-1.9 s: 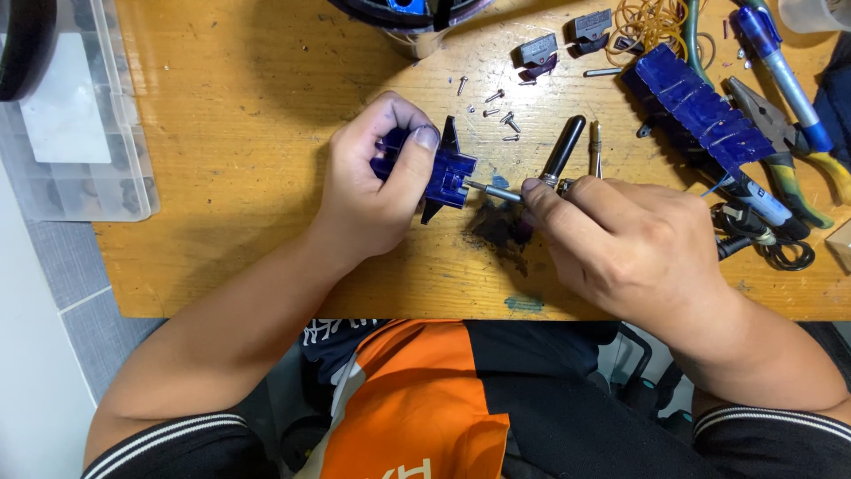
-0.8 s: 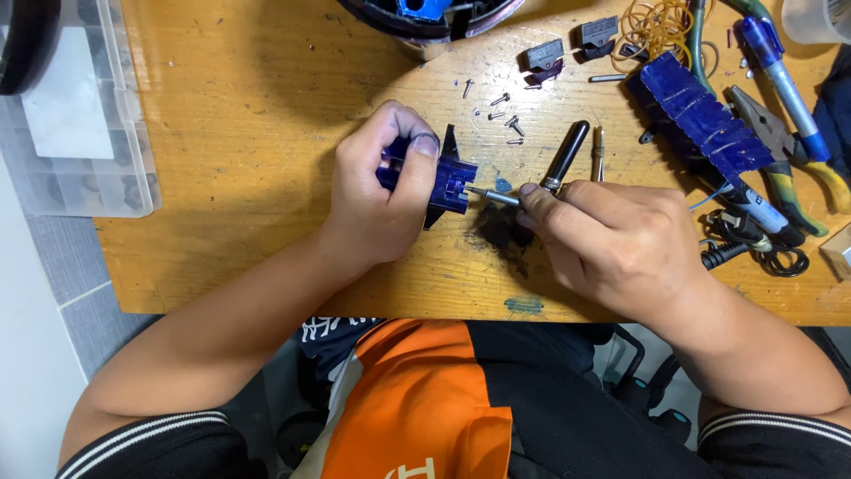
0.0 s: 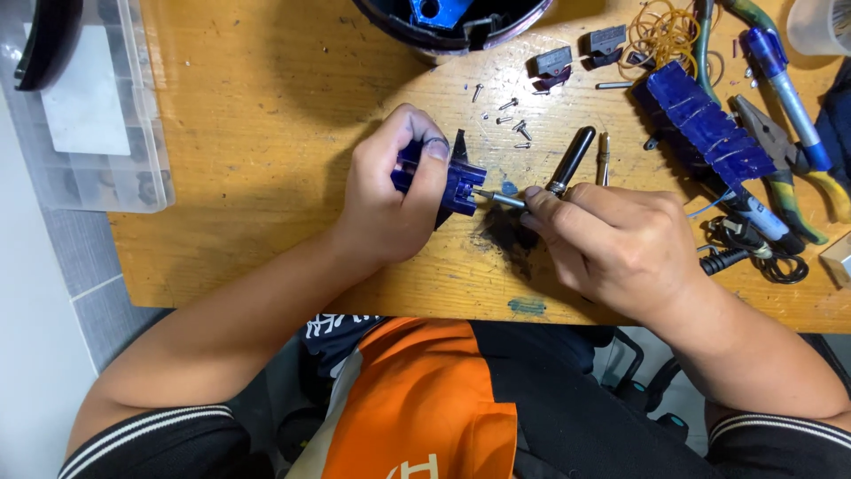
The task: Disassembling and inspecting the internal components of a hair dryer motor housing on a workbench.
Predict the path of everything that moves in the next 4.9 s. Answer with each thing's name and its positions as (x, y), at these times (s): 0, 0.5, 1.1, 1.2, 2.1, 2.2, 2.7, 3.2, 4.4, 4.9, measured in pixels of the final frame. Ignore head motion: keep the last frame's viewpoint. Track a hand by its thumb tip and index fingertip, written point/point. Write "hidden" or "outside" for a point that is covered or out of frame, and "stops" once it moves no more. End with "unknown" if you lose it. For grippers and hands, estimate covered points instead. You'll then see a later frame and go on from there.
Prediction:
blue hair dryer motor and fan assembly: (443, 181) (443, 182) (460, 171) (470, 191) (515, 250) (500, 243) (472, 144) (466, 147) (482, 148) (505, 173)
black corded soldering iron: (528, 205) (528, 207) (585, 175) (583, 178) (600, 198) (607, 198) (591, 179) (573, 184) (647, 157) (610, 197)
left hand: (437, 146)/(436, 160) (439, 147)/(439, 164) (487, 228)/(455, 127) (501, 240)/(474, 155) (565, 290)/(532, 198) (559, 297)/(515, 179) (474, 180)/(475, 116) (439, 155)/(467, 105) (473, 193)/(487, 111) (493, 212)/(510, 101)
right hand: (536, 209)/(542, 206) (536, 206)/(556, 222) (572, 178)/(572, 157) (566, 183)/(565, 162) (577, 209)/(565, 185) (586, 203)/(576, 180) (613, 197)/(585, 167) (599, 198)/(585, 167) (589, 191)/(634, 159) (535, 216)/(590, 199)

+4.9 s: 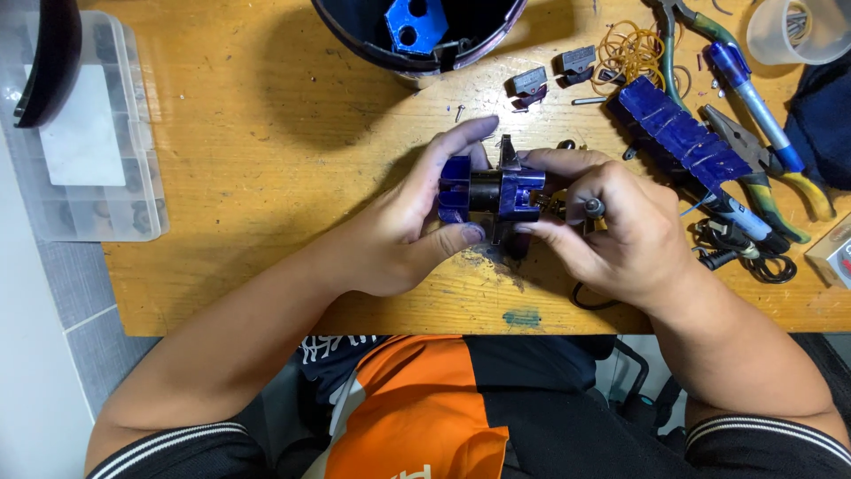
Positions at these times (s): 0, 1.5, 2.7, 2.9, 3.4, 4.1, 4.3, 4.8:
blue hair dryer motor and fan assembly: (491, 190) (484, 192) (438, 174) (424, 172) (421, 178) (420, 185) stops
black corded soldering iron: (593, 209) (570, 237) (534, 208) (527, 213) (521, 222) stops
left hand: (480, 228)/(491, 122) (457, 211)/(486, 162) (444, 163)/(439, 121) (467, 180)/(436, 158) (461, 174)/(445, 164) (452, 173)/(436, 170) stops
right hand: (523, 230)/(574, 211) (490, 249)/(560, 227) (556, 200)/(565, 215) (541, 212)/(545, 210) (529, 219)/(538, 219) (520, 226)/(525, 217) (520, 230)/(529, 223) (522, 221)/(532, 228)

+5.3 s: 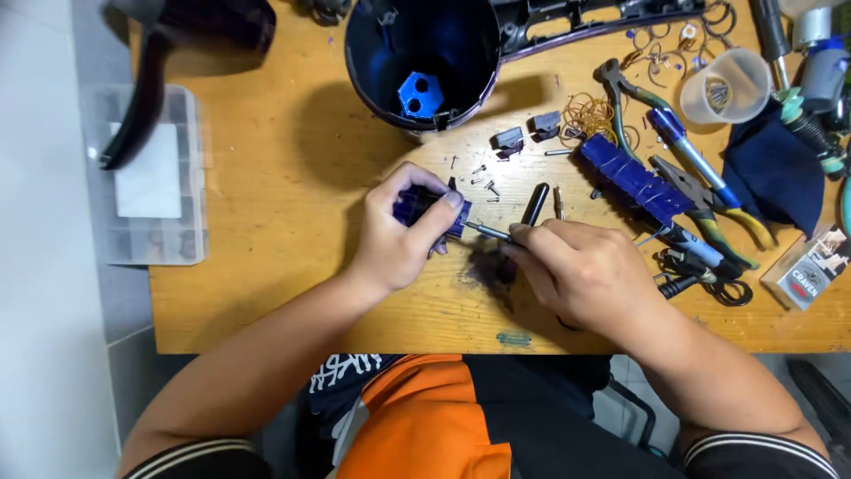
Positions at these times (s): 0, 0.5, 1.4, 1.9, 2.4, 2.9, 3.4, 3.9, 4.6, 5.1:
blue hair dryer motor and fan assembly: (428, 209) (451, 214) (442, 242) (447, 247) (447, 249) (447, 248) (449, 249) (439, 239) (443, 241) (456, 220)
black corded soldering iron: (513, 238) (540, 245) (508, 253) (506, 257) (507, 255) (505, 254) (505, 254) (509, 249) (508, 257) (618, 236)
left hand: (456, 200)/(448, 196) (450, 204)/(463, 185) (441, 207)/(465, 222) (449, 226)/(466, 235) (443, 232)/(466, 236) (439, 235)/(466, 236) (440, 233)/(462, 238) (468, 233)/(466, 229) (470, 239)/(470, 233) (436, 232)/(469, 181)
right hand: (520, 246)/(520, 242) (548, 255)/(540, 237) (530, 265)/(522, 260) (525, 269)/(514, 256) (526, 268)/(514, 254) (523, 267)/(513, 255) (524, 266)/(513, 252) (525, 259)/(517, 249) (523, 269)/(517, 260) (605, 245)/(612, 203)

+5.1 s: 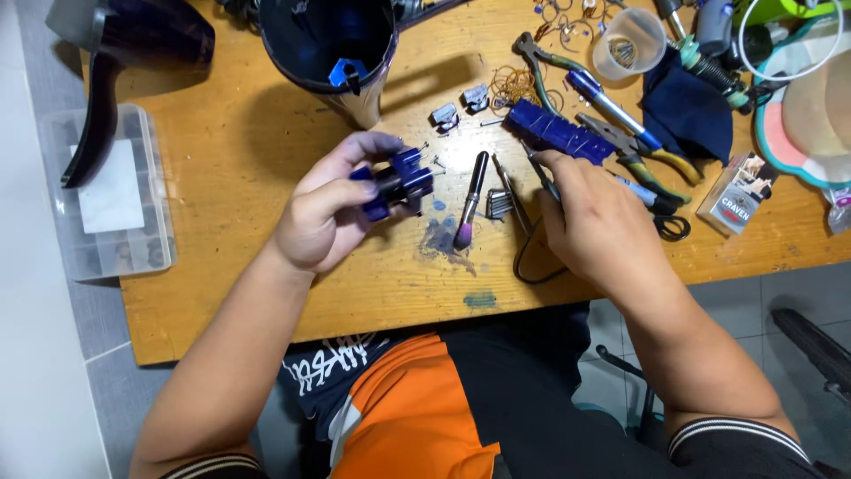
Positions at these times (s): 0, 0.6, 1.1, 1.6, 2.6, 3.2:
blue hair dryer motor and fan assembly: (392, 184) (429, 167) (441, 177) (436, 173) (438, 166) (434, 218)
left hand: (373, 195)/(401, 148) (433, 195)/(434, 122) (451, 206)/(440, 134) (438, 206)/(429, 134) (430, 195)/(419, 150) (425, 239)/(440, 204)
right hand: (541, 196)/(540, 157) (457, 205)/(438, 121) (448, 196)/(440, 147) (458, 193)/(458, 118) (460, 190)/(466, 135) (608, 150)/(606, 112)

